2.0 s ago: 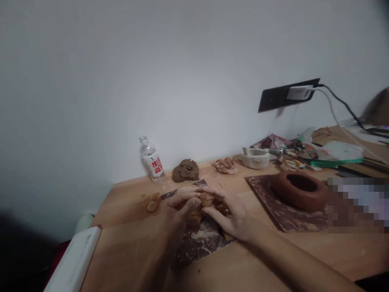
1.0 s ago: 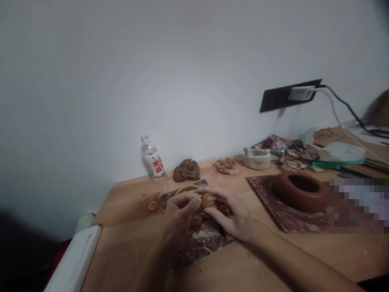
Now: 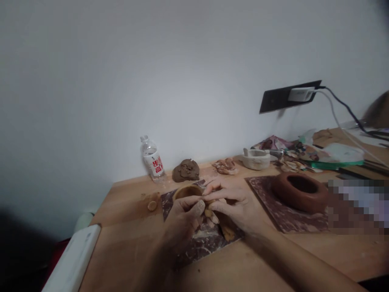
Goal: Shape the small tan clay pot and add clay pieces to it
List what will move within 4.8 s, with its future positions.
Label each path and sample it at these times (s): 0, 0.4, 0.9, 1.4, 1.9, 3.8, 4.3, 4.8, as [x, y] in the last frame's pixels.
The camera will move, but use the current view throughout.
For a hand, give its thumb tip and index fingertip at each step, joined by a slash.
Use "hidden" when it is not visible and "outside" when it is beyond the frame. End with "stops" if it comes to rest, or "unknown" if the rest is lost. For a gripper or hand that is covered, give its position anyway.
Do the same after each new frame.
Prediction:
small tan clay piece: [206, 204] [210, 208] [209, 211] [212, 213] [207, 209] [209, 214] [207, 210] [211, 213]
left hand: [210, 203]/[214, 217] [206, 203]/[215, 215] [212, 212]/[217, 213] [212, 210]/[216, 220] [211, 214]/[222, 210] [217, 231]/[225, 206] [219, 227]/[226, 208] [220, 228]/[227, 215]
right hand: [209, 203]/[202, 201] [209, 200]/[199, 202] [209, 204]/[205, 206] [210, 201]/[203, 204] [210, 210]/[208, 208] [216, 231]/[204, 216] [210, 213]/[199, 210] [209, 219]/[212, 217]

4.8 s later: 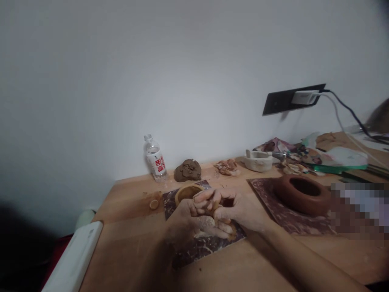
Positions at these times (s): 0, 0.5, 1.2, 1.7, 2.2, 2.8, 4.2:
small tan clay piece: [214, 211] [212, 209] [209, 204] [209, 203] [212, 208] [211, 206] [208, 206]
left hand: [223, 226]/[229, 213] [221, 225]/[225, 212] [216, 217]/[223, 214] [216, 216]/[225, 212] [219, 216]/[225, 213] [218, 215]/[224, 219] [213, 207]/[218, 211]
right hand: [212, 217]/[215, 215] [209, 214]/[212, 213] [208, 210]/[202, 209] [209, 209]/[203, 204] [208, 205]/[204, 206] [211, 196]/[205, 202] [213, 193]/[204, 195]

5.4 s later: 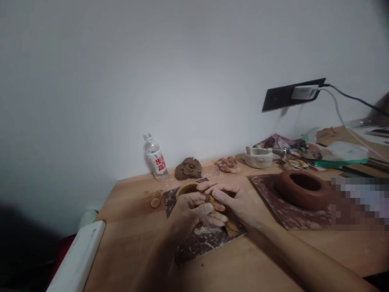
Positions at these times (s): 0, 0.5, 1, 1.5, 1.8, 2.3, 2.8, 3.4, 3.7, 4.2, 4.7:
small tan clay piece: [210, 201] [209, 201] [209, 201] [209, 201] [207, 196] [205, 196] [203, 194] [204, 200] [205, 203] stops
left hand: [216, 207]/[222, 207] [217, 208]/[224, 206] [218, 209]/[222, 208] [217, 208]/[220, 208] [214, 203]/[217, 201] [209, 200]/[207, 195] [199, 192]/[202, 190] [203, 197]/[204, 197] [205, 200]/[207, 202] [208, 203]/[210, 208] unknown
right hand: [212, 193]/[206, 198] [211, 194]/[208, 200] [211, 195]/[211, 207] [211, 193]/[207, 198] [211, 193]/[202, 185] [208, 202]/[200, 193] [208, 198]/[204, 202] [206, 206]/[200, 205] [203, 211]/[202, 212] [206, 216]/[207, 217] [208, 211]/[205, 209]

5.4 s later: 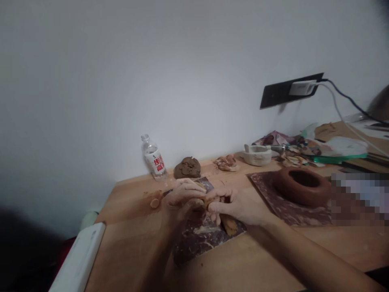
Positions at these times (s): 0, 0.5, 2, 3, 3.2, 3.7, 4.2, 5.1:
small tan clay piece: [206, 203] [205, 202] [204, 195] [204, 196] [204, 196] [203, 193] [202, 193] [184, 183]
left hand: [204, 199]/[209, 199] [203, 199]/[209, 199] [198, 192]/[202, 185] [199, 193]/[205, 191] [199, 194]/[203, 189] [201, 193]/[203, 195] [201, 193]/[198, 192] [184, 182]/[187, 182]
right hand: [206, 208]/[204, 207] [207, 207]/[203, 207] [203, 201]/[201, 196] [205, 199]/[202, 196] [204, 199]/[203, 196] [202, 199]/[206, 193] [202, 195]/[200, 194] [228, 183]/[229, 188]

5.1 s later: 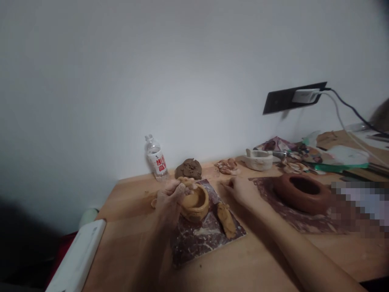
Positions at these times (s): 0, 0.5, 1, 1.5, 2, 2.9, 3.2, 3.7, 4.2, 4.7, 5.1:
small tan clay piece: [187, 184] [191, 186] [182, 186] [184, 191] [192, 196] [196, 198] [196, 198] [196, 198] [197, 198] [197, 198] [198, 202]
thin wooden sculpting stick: hidden hidden hidden hidden [208, 196] [213, 205] [214, 205] stops
left hand: [188, 184]/[190, 183] [191, 188]/[194, 186] [186, 187]/[187, 185] [187, 192]/[187, 190] [194, 197]/[193, 194] [197, 201]/[195, 197] [197, 201]/[195, 197] [198, 201]/[197, 197] [197, 202]/[195, 197] [198, 202]/[196, 195] [201, 203]/[200, 191]
right hand: [229, 187]/[230, 191] [238, 186]/[235, 187] [231, 177]/[220, 173] [229, 176]/[225, 177] [211, 199]/[214, 200] [210, 207]/[213, 211] stops

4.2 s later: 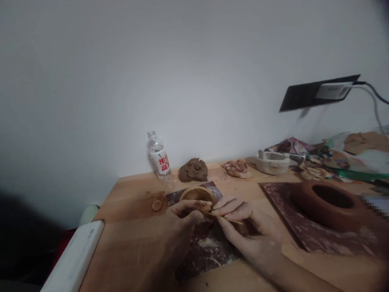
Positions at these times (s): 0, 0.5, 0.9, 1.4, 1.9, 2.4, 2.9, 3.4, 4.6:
small tan clay piece: [205, 207] [205, 207] [205, 210] [206, 211] [211, 214] stops
thin wooden sculpting stick: [226, 218] [229, 218] [227, 215] [226, 214] [225, 194] hidden hidden hidden hidden
left hand: [205, 213]/[202, 205] [206, 213]/[203, 203] [209, 212]/[207, 197] [210, 214]/[208, 199] [213, 215]/[211, 203] [219, 222]/[217, 217] [219, 222]/[216, 218] [217, 219]/[205, 190] [213, 222]/[201, 188]
right hand: [220, 217]/[226, 225] [222, 217]/[229, 225] [222, 216]/[227, 224] [220, 214]/[226, 222] [228, 193]/[227, 195] [212, 212]/[209, 212] [211, 213]/[212, 217] [210, 215]/[208, 217] [210, 224]/[205, 218]

